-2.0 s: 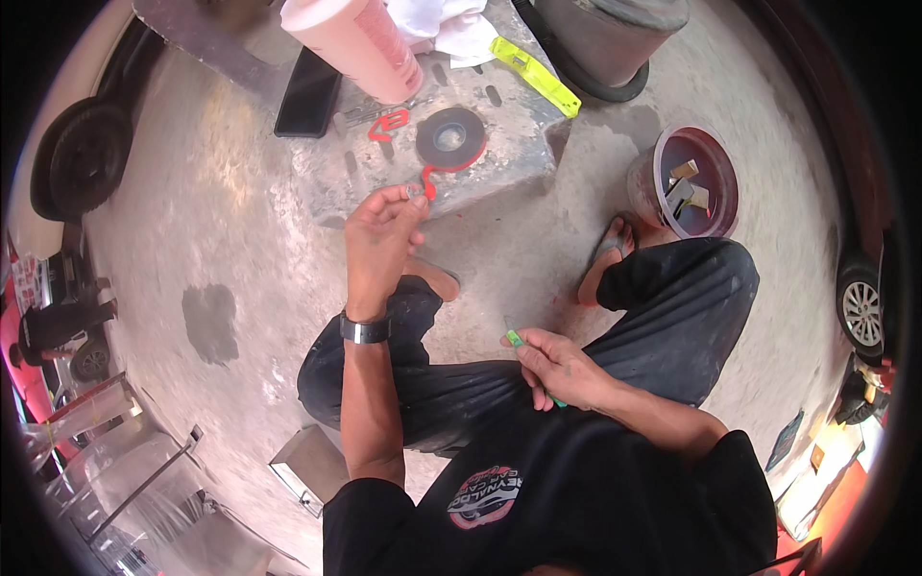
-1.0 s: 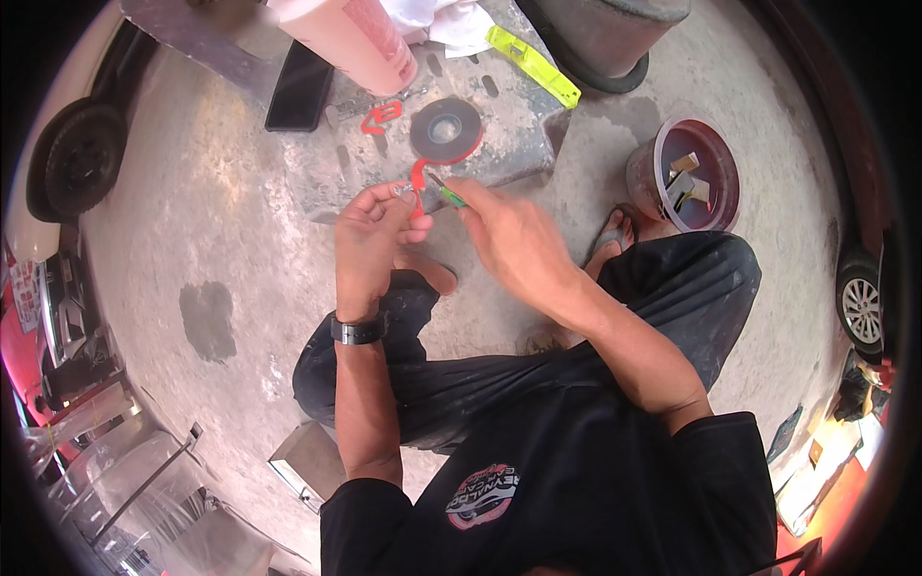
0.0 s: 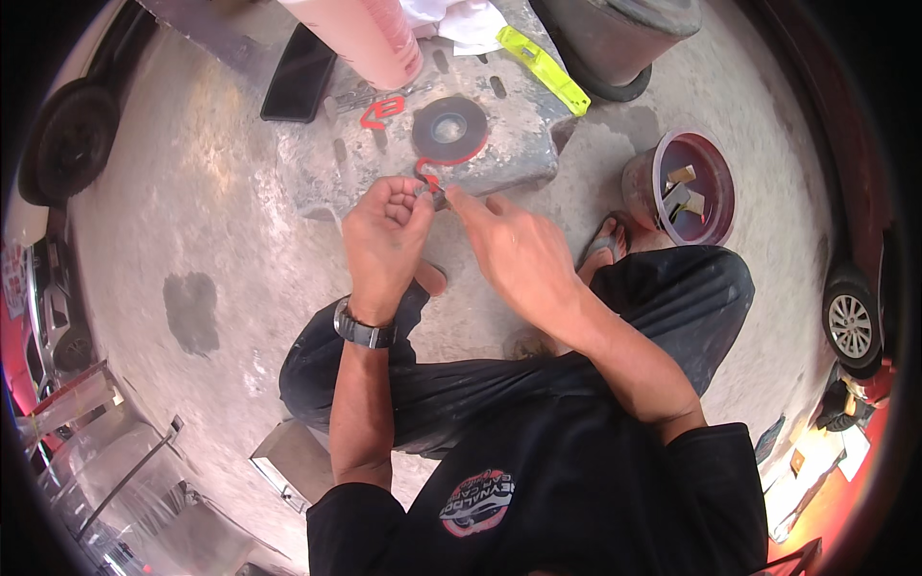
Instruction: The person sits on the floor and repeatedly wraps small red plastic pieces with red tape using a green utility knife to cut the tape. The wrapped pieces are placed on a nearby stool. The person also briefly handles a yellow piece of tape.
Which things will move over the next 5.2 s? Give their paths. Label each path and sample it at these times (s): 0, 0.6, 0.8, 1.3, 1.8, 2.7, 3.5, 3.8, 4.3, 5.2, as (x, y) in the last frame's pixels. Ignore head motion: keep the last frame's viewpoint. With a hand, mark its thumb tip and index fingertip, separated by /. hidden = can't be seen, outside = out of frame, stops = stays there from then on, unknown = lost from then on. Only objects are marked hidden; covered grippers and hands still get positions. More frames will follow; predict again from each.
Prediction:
green utility knife: (448, 203) hidden hidden hidden hidden (437, 201) (434, 205) (428, 202) (442, 175) (393, 156)
small chrome and red emblem letter: (428, 193) (428, 193) (427, 193) (426, 191) (422, 191) (415, 187) (412, 190) (415, 185) (399, 195) (364, 195)
left hand: (426, 196)/(420, 188) (424, 201)/(418, 190) (424, 200)/(419, 190) (423, 200)/(417, 188) (420, 196)/(416, 187) (416, 190)/(413, 181) (416, 191)/(410, 185) (414, 190)/(409, 182) (392, 186)/(394, 176) (343, 187)/(358, 164)
right hand: (479, 226)/(460, 190) (473, 243)/(463, 191) (471, 242)/(460, 190) (467, 233)/(463, 190) (464, 229)/(453, 191) (441, 232)/(449, 188) (439, 242)/(448, 203) (441, 231)/(444, 200) (433, 189)/(431, 165) (405, 170)/(407, 163)

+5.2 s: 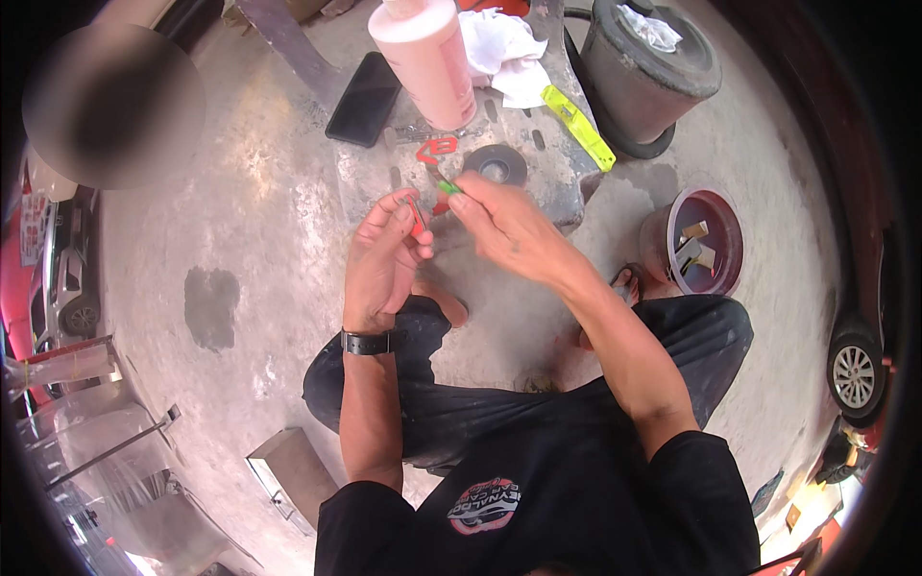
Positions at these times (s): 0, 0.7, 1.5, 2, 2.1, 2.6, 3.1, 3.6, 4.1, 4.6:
green utility knife: (449, 189) (485, 230) (520, 273) hidden hidden hidden (562, 178) stops
small chrome and red emblem letter: (416, 219) (446, 226) (484, 216) (458, 205) (449, 203) (406, 192) (385, 193) (426, 200) (467, 212) (459, 201)
left hand: (400, 209)/(414, 191) (433, 212)/(447, 194) (471, 222)/(475, 212) (441, 208)/(448, 205) (433, 205)/(438, 201) (394, 190)/(400, 186) (375, 190)/(384, 188) (416, 197)/(415, 187) (457, 204)/(463, 197) (455, 197)/(459, 201)
right hand: (457, 202)/(457, 197) (473, 222)/(479, 226) (512, 198)/(506, 211) (559, 150)/(568, 151) (556, 142)/(568, 140) (547, 146)/(562, 146) (464, 199)/(460, 186) (471, 175)/(474, 178) (472, 179)/(474, 184) (470, 187)/(473, 189)

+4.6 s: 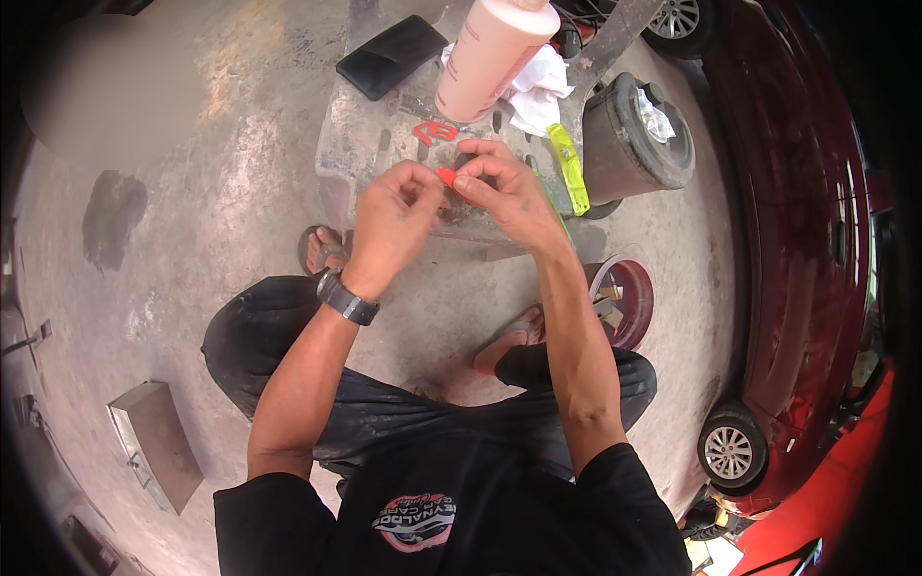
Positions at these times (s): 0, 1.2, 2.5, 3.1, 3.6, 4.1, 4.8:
small chrome and red emblem letter: (442, 189) (423, 176) stops
left hand: (442, 184)/(441, 189) (413, 177)/(419, 166) stops
right hand: (458, 180)/(457, 184) (445, 184)/(449, 183) (436, 181)/(447, 185) (436, 181)/(444, 184) (435, 181)/(446, 187) (436, 183)/(449, 188) (446, 186)/(453, 190)

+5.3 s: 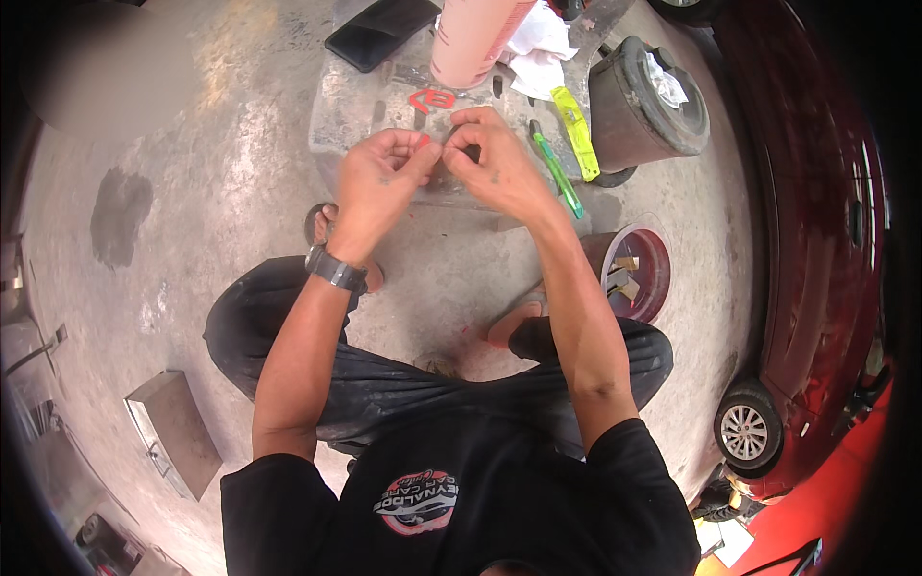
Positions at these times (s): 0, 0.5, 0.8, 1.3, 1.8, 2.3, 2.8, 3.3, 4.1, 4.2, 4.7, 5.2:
small chrome and red emblem letter: (429, 145) (416, 150) (409, 149) (410, 147) (406, 142) (407, 142) (406, 142) (417, 151) (418, 148) (417, 148) (409, 135) (398, 149)
left hand: (433, 149)/(428, 142) (420, 151)/(414, 144) (414, 147)/(403, 133) (416, 148)/(400, 124) (412, 141)/(393, 114) (410, 140)/(393, 117) (408, 141)/(400, 122) (411, 143)/(410, 124) (414, 143)/(408, 117) (413, 144)/(407, 116) (426, 144)/(412, 117) (423, 145)/(418, 147)
right hand: (447, 154)/(453, 157) (442, 161)/(449, 153) (436, 159)/(442, 144) (433, 158)/(437, 148) (434, 159)/(437, 152) (438, 154)/(446, 156) (435, 150)/(446, 156) (437, 149)/(452, 159) (440, 155)/(455, 158) (438, 154)/(451, 154) (445, 159)/(447, 150) (444, 162)/(442, 153)

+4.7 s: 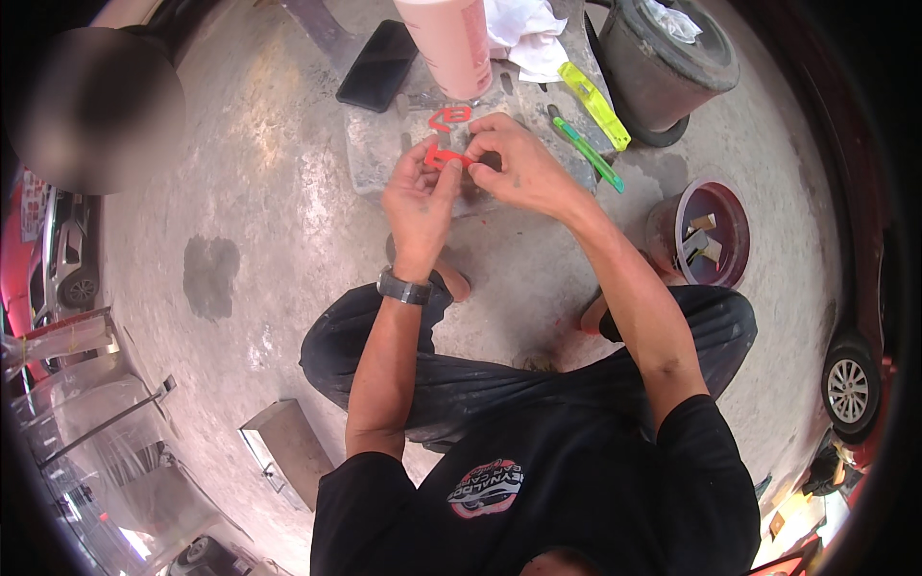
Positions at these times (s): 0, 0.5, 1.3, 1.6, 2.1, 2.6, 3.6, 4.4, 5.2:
green utility knife: (588, 153) (588, 153) (588, 153) (588, 153) (560, 127) (583, 147) (523, 245) (490, 211) (496, 200)
roll of red-backed tape: (488, 157) (489, 158) (488, 150) (519, 144) stops
small chrome and red emblem letter: (439, 157) (434, 172) (435, 171) (444, 174) (453, 185) (457, 189) (466, 211) (467, 206) (464, 194)
left hand: (456, 161)/(438, 139) (454, 162)/(452, 164) (445, 167)/(445, 162) (448, 170)/(448, 169) (450, 182)/(450, 178) (458, 191)/(458, 183) (459, 208)/(459, 204) (453, 199)/(458, 203) (461, 198)/(462, 196)
right hand: (477, 170)/(478, 160) (476, 173)/(474, 164) (472, 157)/(469, 135) (516, 136)/(505, 124) (567, 129)/(575, 117) (589, 153)/(592, 148) (510, 214)/(499, 216) (498, 216)/(493, 203) (498, 200)/(490, 197)

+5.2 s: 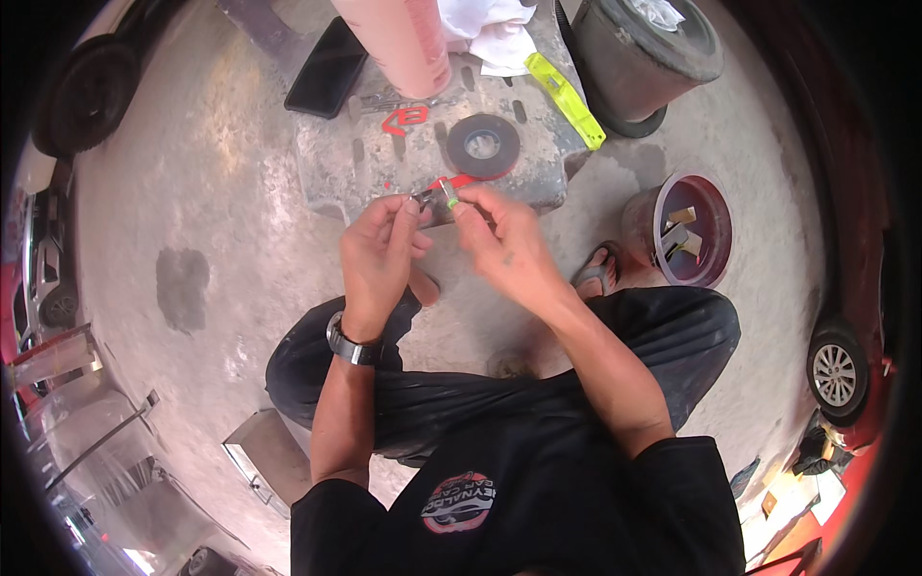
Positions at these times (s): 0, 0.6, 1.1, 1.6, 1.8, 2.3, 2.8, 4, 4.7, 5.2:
green utility knife: (455, 206) (454, 210) (441, 201) hidden hidden hidden (443, 194) hidden (449, 209) (437, 207)
left hand: (416, 206)/(420, 202) (411, 205)/(408, 195) (411, 208)/(406, 197) (411, 209)/(409, 196) (410, 209)/(408, 197) (411, 210)/(407, 199) (412, 209)/(405, 196) (421, 215)/(418, 205) (401, 209)/(396, 193) (418, 214)/(414, 198)
right hand: (457, 207)/(449, 202) (463, 216)/(459, 204) (448, 219)/(456, 207) (449, 214)/(452, 205) (449, 215)/(453, 210) (443, 229)/(454, 220) (450, 207)/(458, 208) (447, 242)/(458, 219) (460, 215)/(456, 207) (443, 214)/(435, 202)

